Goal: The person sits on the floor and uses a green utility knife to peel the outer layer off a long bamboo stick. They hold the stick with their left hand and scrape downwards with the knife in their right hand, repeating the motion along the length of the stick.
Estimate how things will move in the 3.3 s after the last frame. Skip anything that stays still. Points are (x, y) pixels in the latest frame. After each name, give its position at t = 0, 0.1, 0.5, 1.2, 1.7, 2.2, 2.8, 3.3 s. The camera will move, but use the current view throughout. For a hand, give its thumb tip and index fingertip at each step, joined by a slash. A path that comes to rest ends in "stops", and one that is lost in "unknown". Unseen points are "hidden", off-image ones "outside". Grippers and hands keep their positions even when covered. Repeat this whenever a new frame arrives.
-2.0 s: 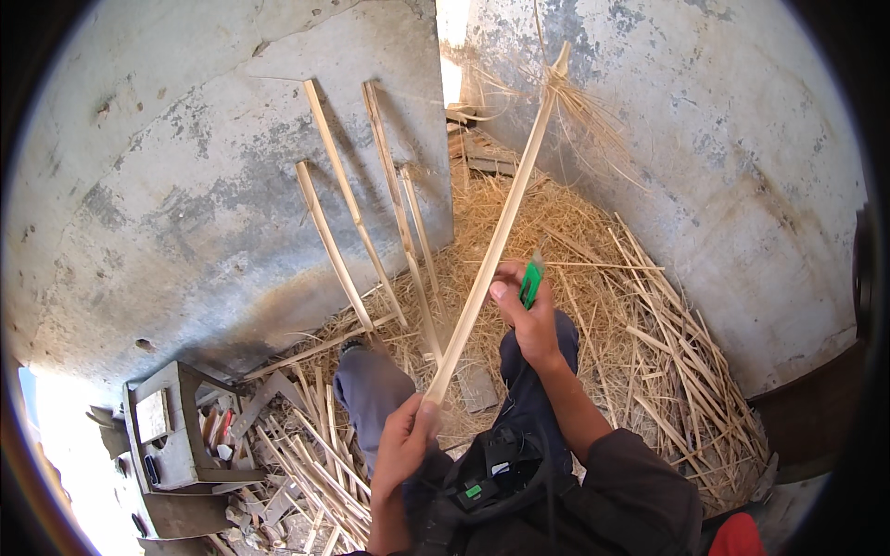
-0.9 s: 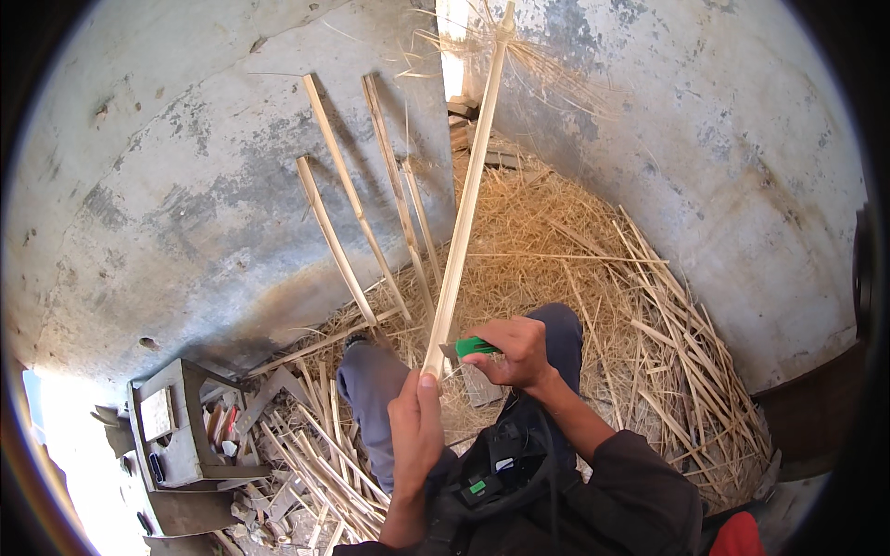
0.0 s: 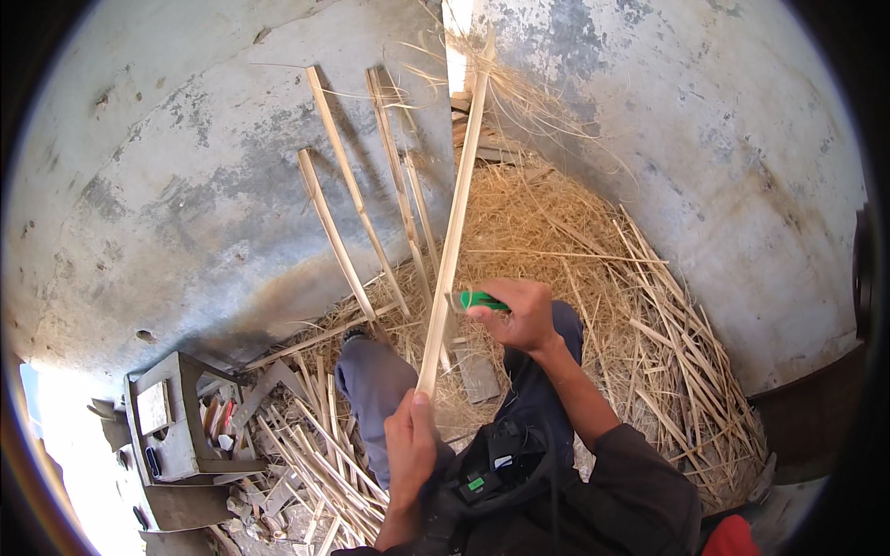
long bamboo strip with frayed tip: (456, 220) (469, 229) (471, 236) (489, 194) (480, 208) (543, 249) (505, 201) (503, 197)
green utility knife: (481, 300) (500, 261) (508, 251) (477, 365) (486, 344) (559, 264) (484, 363) (487, 360)
left hand: (417, 392)/(432, 419) (423, 405)/(436, 428) (420, 406)/(434, 428) (427, 384)/(447, 405) (424, 386)/(443, 413) (442, 418)/(450, 443) (441, 390)/(454, 404) (436, 386)/(450, 417)
right hand: (468, 304)/(478, 290) (487, 262)/(495, 254) (511, 257)/(503, 254) (461, 379)/(471, 353) (470, 357)/(481, 331) (536, 256)/(536, 251) (465, 382)/(479, 353) (466, 380)/(487, 347)

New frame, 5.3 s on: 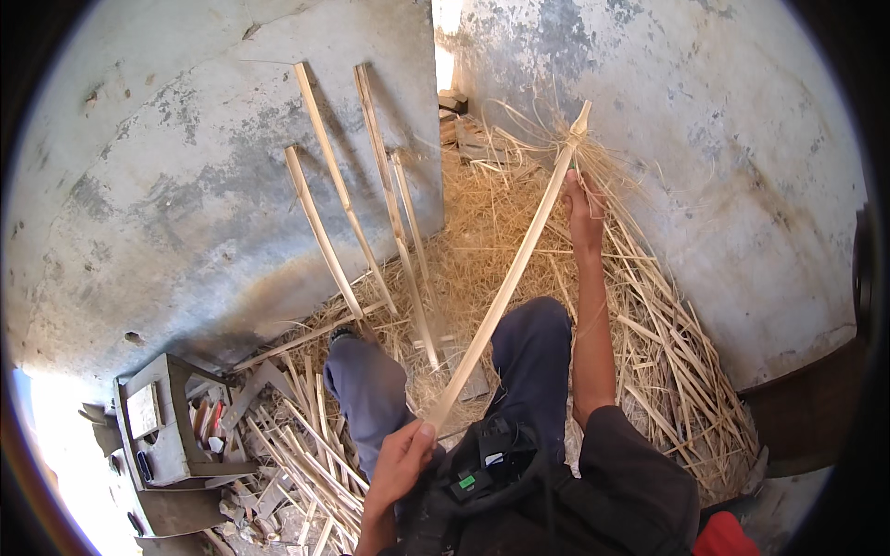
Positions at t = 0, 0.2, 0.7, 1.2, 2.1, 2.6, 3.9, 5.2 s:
long bamboo strip with frayed tip: (517, 267) (482, 234) (495, 196) (513, 191) (509, 194) (497, 197) (482, 193) (479, 196)
green utility knife: hidden (539, 216) (486, 341) (477, 363) (488, 351) (482, 344) (467, 355) (474, 352)
left hand: (427, 424)/(431, 448) (423, 402)/(438, 413) (426, 380)/(446, 368) (444, 388)/(436, 363) (450, 390)/(439, 366) (441, 396)/(430, 372) (426, 387)/(442, 414) (431, 395)/(424, 373)
right hand: (565, 177)/(563, 171) (533, 221)/(531, 205) (471, 355)/(475, 333) (462, 379)/(471, 349) (468, 368)/(485, 334) (464, 360)/(482, 331) (452, 373)/(461, 338) (462, 370)/(469, 328)

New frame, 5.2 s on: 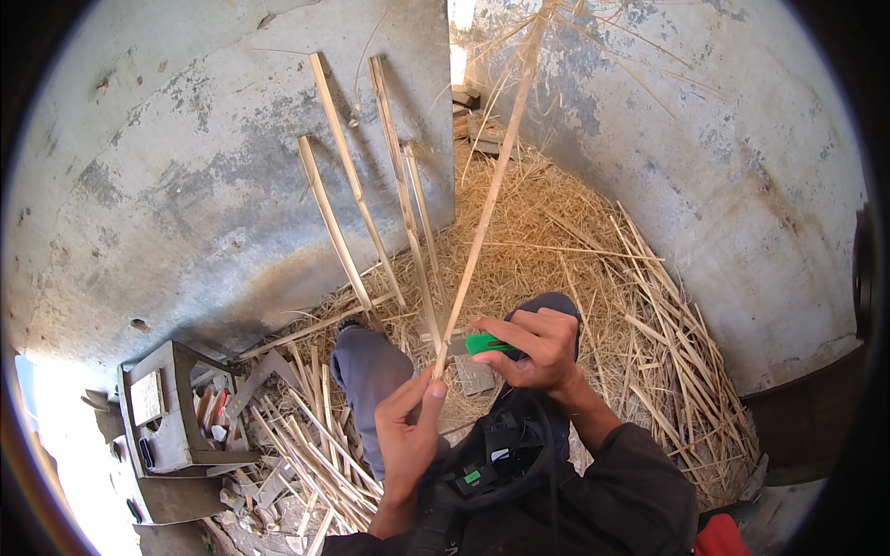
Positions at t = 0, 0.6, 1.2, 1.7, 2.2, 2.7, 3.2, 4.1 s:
long bamboo strip with frayed tip: (495, 188) (517, 231) (486, 192) (488, 184) (491, 191) (492, 192) (491, 194) (483, 246)
green utility knife: (485, 343) (548, 261) (484, 341) (479, 347) (484, 345) (484, 340) (483, 336) (520, 232)
left hand: (440, 385)/(433, 364) (449, 403)/(444, 384) (424, 385)/(447, 379) (430, 384)/(446, 377) (435, 391)/(446, 378) (435, 392)/(443, 379) (433, 397)/(443, 391) (429, 416)/(435, 424)
right hand: (472, 361)/(481, 319) (533, 258)/(542, 239) (467, 358)/(475, 327) (463, 365)/(474, 330) (466, 360)/(478, 327) (467, 355)/(479, 322) (468, 349)/(483, 317) (505, 231)/(516, 223)

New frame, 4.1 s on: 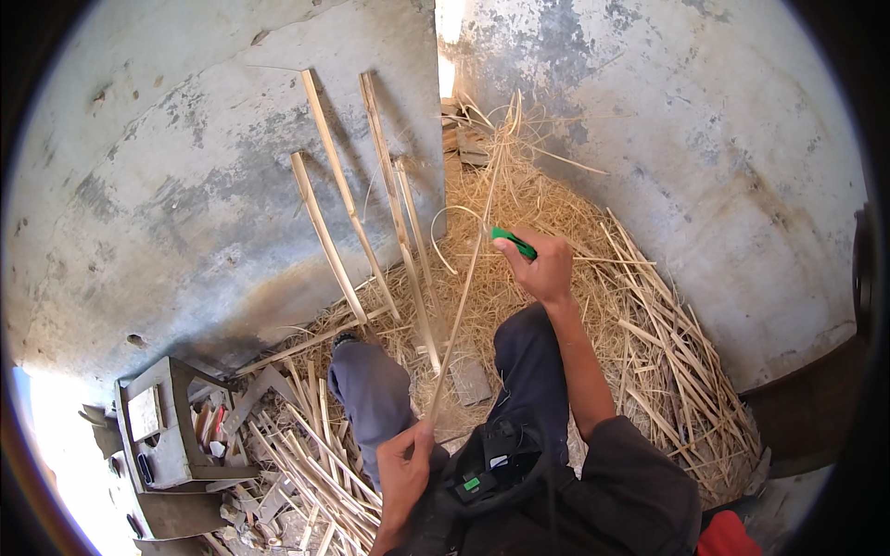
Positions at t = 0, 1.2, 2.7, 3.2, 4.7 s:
long bamboo strip with frayed tip: (476, 257) (465, 254) (489, 193) (491, 190) (465, 182)
green utility knife: (512, 242) (540, 206) (474, 356) (478, 347) (464, 362)
left hand: (427, 425)/(434, 433) (425, 416)/(431, 413) (437, 391)/(443, 383) (436, 393)/(442, 396) (428, 386)/(428, 366)
right hand: (496, 242)/(507, 233) (537, 199)/(546, 192) (459, 372)/(468, 338) (466, 355)/(477, 321) (450, 382)/(459, 352)

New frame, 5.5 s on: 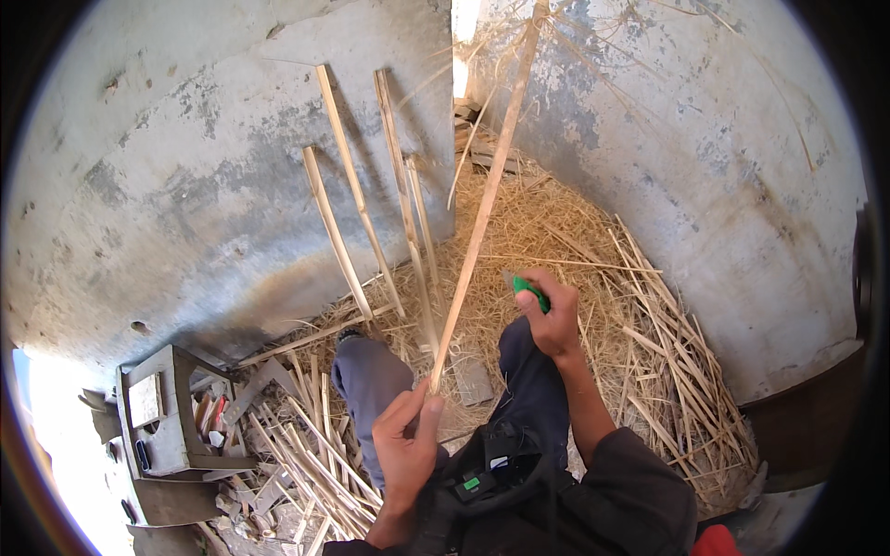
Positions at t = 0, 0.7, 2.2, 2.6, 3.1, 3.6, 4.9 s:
long bamboo strip with frayed tip: (489, 195) (496, 191) (482, 186) (506, 226) (485, 247) (490, 252) (465, 216)
green utility knife: (528, 291) (478, 366) (479, 326) (537, 253) (543, 192) (564, 174) (476, 339)
left hand: (438, 400)/(427, 377) (447, 397)/(430, 365) (433, 389)/(420, 364) (440, 405)/(431, 384) (424, 420)/(416, 402) (427, 426)/(423, 411) (421, 376)/(443, 374)
right hand: (514, 291)/(516, 284) (459, 383)/(472, 354) (456, 342)/(478, 317) (504, 258)/(516, 245) (529, 183)/(535, 180) (543, 154)/(546, 159) (464, 350)/(472, 328)

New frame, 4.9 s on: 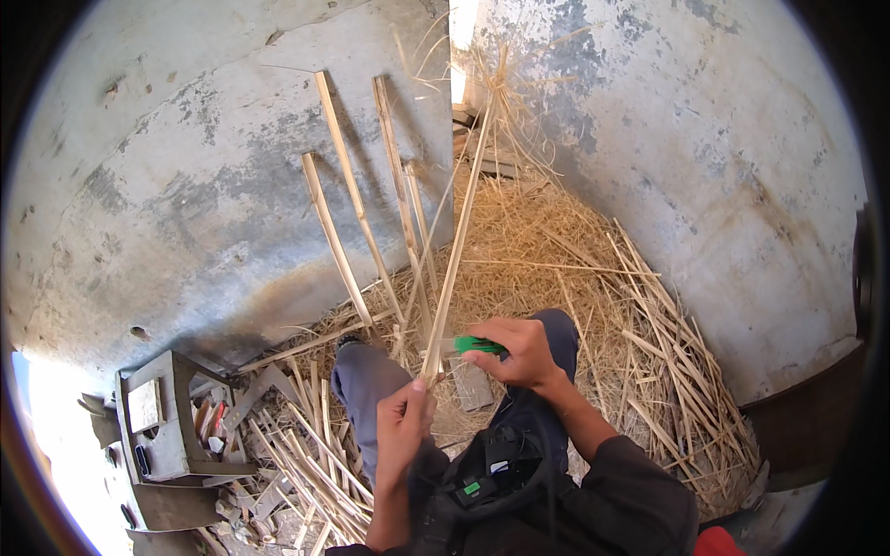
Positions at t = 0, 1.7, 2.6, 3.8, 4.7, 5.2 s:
long bamboo strip with frayed tip: (463, 222) (479, 249) (484, 269) (458, 284) (452, 294) (460, 304)
green utility knife: (476, 345) (508, 263) hidden (545, 180) (534, 168) (537, 191)
left hand: (421, 382)/(443, 380) (429, 416)/(433, 417) (422, 428)/(422, 420) (410, 407)/(391, 392) (372, 438)/(365, 422) (356, 442)/(353, 430)
right hand: (464, 356)/(471, 334) (495, 264)/(505, 251) (540, 179)/(535, 190) (515, 203)/(552, 149) (532, 188)/(527, 143) (542, 215)/(531, 190)

